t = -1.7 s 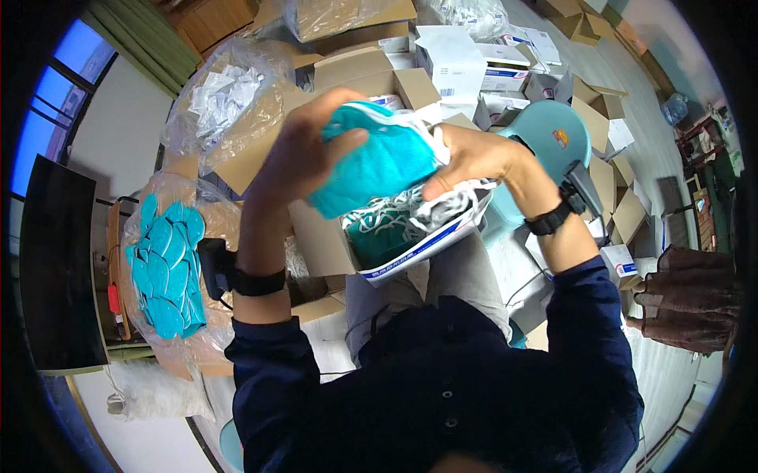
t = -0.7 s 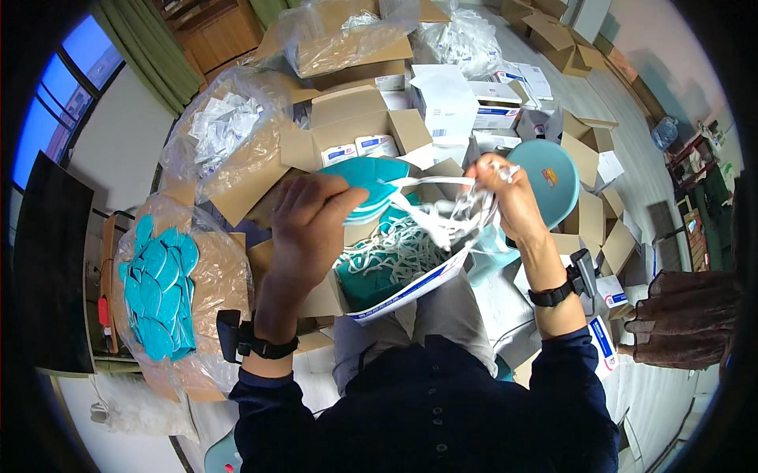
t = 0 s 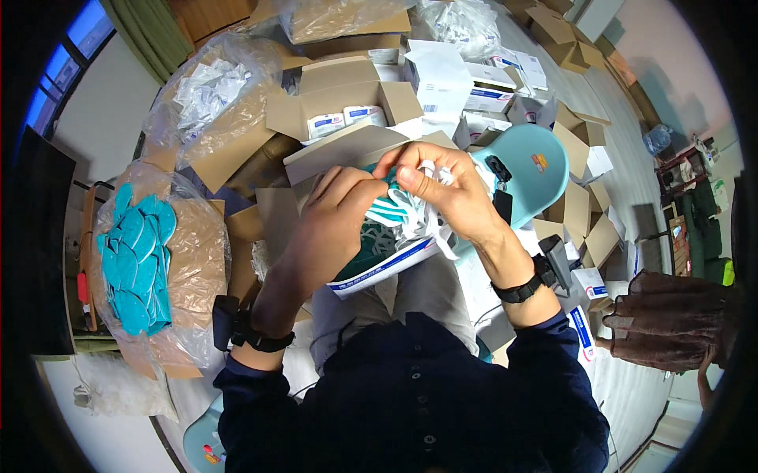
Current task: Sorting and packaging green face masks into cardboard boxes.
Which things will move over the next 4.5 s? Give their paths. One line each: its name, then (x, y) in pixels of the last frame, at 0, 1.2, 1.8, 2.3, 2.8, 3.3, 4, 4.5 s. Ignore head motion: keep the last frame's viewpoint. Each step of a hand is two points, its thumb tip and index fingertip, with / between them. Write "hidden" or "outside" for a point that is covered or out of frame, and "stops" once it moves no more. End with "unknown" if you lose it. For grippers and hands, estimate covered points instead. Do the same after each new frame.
stack of teal face masks: (384, 199) (360, 193) (374, 198) (371, 205) (373, 197) (377, 200) (360, 207) (371, 205)
bundle of white ear straps: (431, 199) (412, 214) (440, 210) (489, 194) (427, 222) (417, 221) (421, 204) (422, 211)
left hand: (356, 209)/(378, 190) (327, 206)/(343, 185) (353, 218)/(364, 193) (337, 228)/(361, 203) (354, 234)/(365, 207) (354, 231)/(366, 221) (356, 213)/(356, 178) (350, 233)/(371, 220)
right hand: (405, 169)/(403, 179) (382, 204)/(382, 199) (413, 187)/(420, 189) (512, 144)/(507, 157) (395, 215)/(401, 211) (387, 212)/(396, 211) (393, 178)/(396, 191) (409, 188)/(410, 185)

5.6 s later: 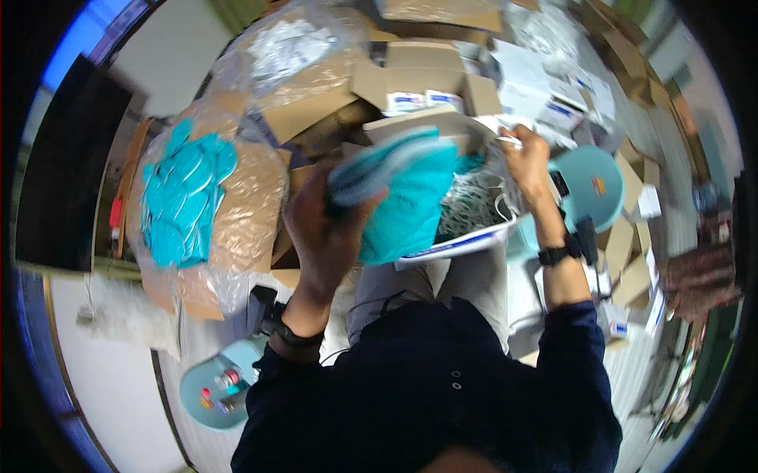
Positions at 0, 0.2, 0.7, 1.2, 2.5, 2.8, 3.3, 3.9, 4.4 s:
stack of teal face masks: (397, 192) (336, 162) (294, 215) hidden hidden hidden hidden hidden hidden
bundle of white ear straps: (507, 160) (482, 171) (485, 190) (481, 181) (240, 135) (263, 144) hidden hidden hidden
open white and blue cardboard box: (448, 199) (441, 192) (438, 189) (425, 184) (430, 192) (434, 199) (435, 216) (443, 224) (452, 220)
left hand: (379, 191)/(368, 166) (302, 162)/(320, 142) (276, 216)/(281, 206) (238, 141)/(231, 119) (246, 105)/(254, 114) (279, 147)/(271, 137) (348, 153)/(343, 128) (400, 243)/(397, 217) (452, 231)/(430, 218)
right hand: (502, 132)/(506, 137) (485, 129)/(484, 147) (479, 157)/(485, 174) (482, 129)/(478, 139) (472, 247)/(471, 221) (468, 261)/(468, 258) (449, 297)/(457, 291) (450, 295)/(461, 293) (467, 279)/(462, 260)

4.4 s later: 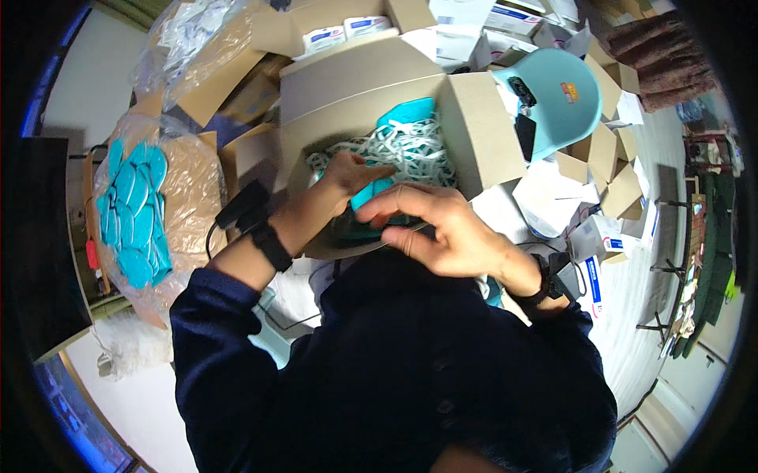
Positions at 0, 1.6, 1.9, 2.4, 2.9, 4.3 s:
teal face masks with white loops: (373, 192) (364, 71) (421, 69) (444, 52) (427, 28) (428, 16)
left hand: (392, 172)/(367, 161) (326, 90)/(325, 53) (331, 43)/(329, 29) (388, 76)/(382, 69) (427, 98)/(421, 105) (400, 75)/(418, 76)
right hand: (393, 247)/(380, 225) (448, 121)/(452, 106) (451, 58)/(458, 54) (474, 21)/(478, 21) outside/(463, 2) (459, 7)/outside

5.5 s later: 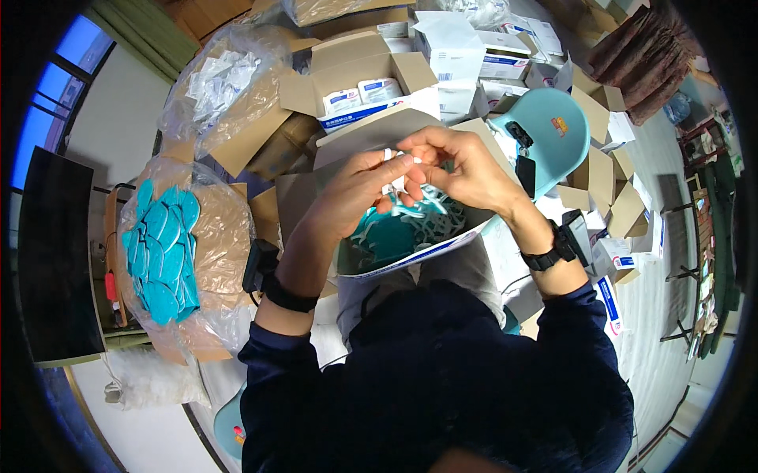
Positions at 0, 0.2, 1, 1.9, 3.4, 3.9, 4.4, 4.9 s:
teal face masks with white loops: (424, 195) (440, 196) (433, 181) (459, 168) (428, 192) (382, 243) (401, 234) (394, 230)
left hand: (407, 153)/(418, 179) (408, 162)/(418, 186) (422, 176)/(425, 201) (401, 203)/(398, 224) (386, 207)/(379, 235) (385, 195)/(405, 214) (389, 204)/(398, 201) (389, 193)/(384, 184)
right hand: (422, 168)/(408, 148) (433, 168)/(426, 160) (423, 185)/(449, 188) (466, 92)/(483, 110) (452, 127)/(461, 138) (407, 161)/(398, 158) (414, 199)/(419, 204) (424, 178)/(427, 183)

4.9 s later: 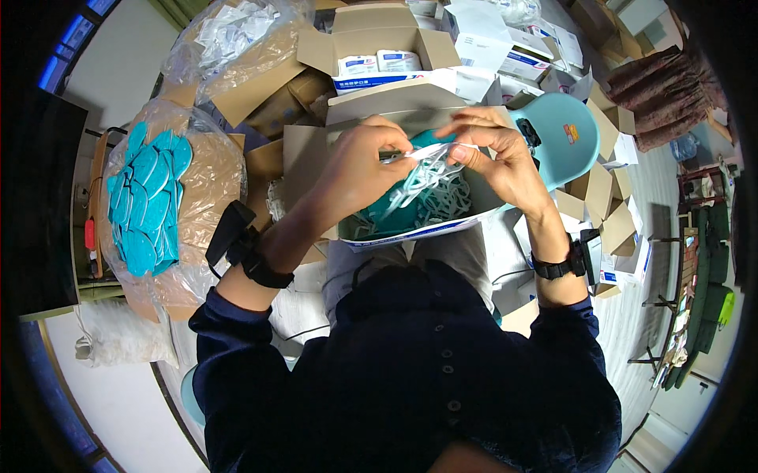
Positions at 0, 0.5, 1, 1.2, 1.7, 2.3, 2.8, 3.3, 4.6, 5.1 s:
teal face masks with white loops: (409, 199) (453, 186) (469, 193) (473, 197) (461, 199) (445, 204) (457, 200) (457, 204) (453, 191) (443, 176)
teal face mask with white loops: hidden (395, 202) (396, 212) (394, 211) (431, 152) (438, 121) (445, 146) (437, 193) (413, 168) (415, 154)
left hand: (409, 160)/(405, 150) (403, 169)/(399, 141) (386, 190)/(388, 165) (374, 194)/(374, 180) (394, 134)/(382, 131) (445, 162)/(446, 167) (387, 125)/(394, 156) (435, 155)/(437, 178) (389, 151)/(380, 179) (391, 181)/(395, 159)
right hand: (452, 150)/(452, 156) (524, 118)/(503, 121) (523, 128)/(505, 125) (515, 130)/(498, 129) (457, 137)/(456, 134) (459, 100)/(455, 108) (464, 118)/(465, 121) (424, 149)/(417, 158) (455, 139)/(470, 135) (522, 104)/(498, 115)

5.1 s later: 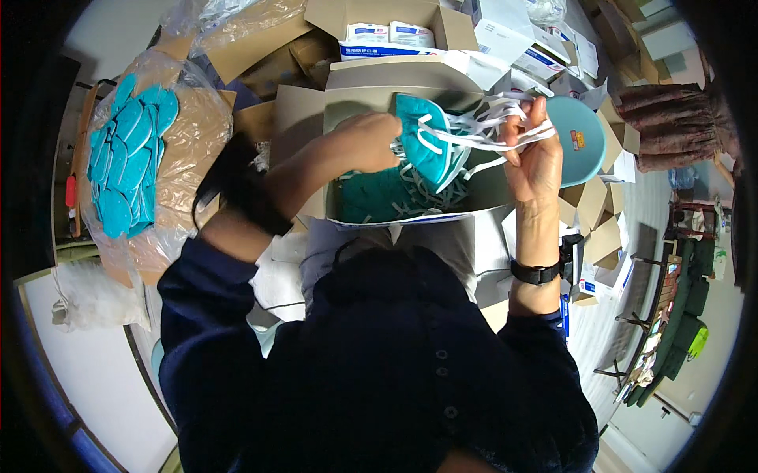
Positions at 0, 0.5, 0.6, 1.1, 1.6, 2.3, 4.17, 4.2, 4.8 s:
teal face masks with white loops: (448, 163) (448, 179) (445, 189) (439, 174) (441, 174) (430, 176) (455, 178) (455, 178) (468, 178)
teal face mask with white loops: hidden (400, 165) (415, 152) (450, 81) (447, 81) (434, 123) (451, 107) (454, 106) (511, 119)
left hand: (387, 159)/(393, 136) (384, 149)/(395, 144) (403, 135)/(417, 129) (417, 105)/(404, 94) (421, 128)/(416, 119) (410, 95)/(416, 125) (408, 151)/(422, 144) (408, 153)/(426, 140) (384, 172)/(384, 161)
right hand: (547, 103)/(519, 108) (474, 126)/(471, 128) (451, 141)/(455, 134) (507, 95)/(500, 115) (496, 89)/(488, 107) (441, 140)/(447, 87) (526, 104)/(498, 93) (534, 109)/(503, 98) (550, 120)/(544, 122)

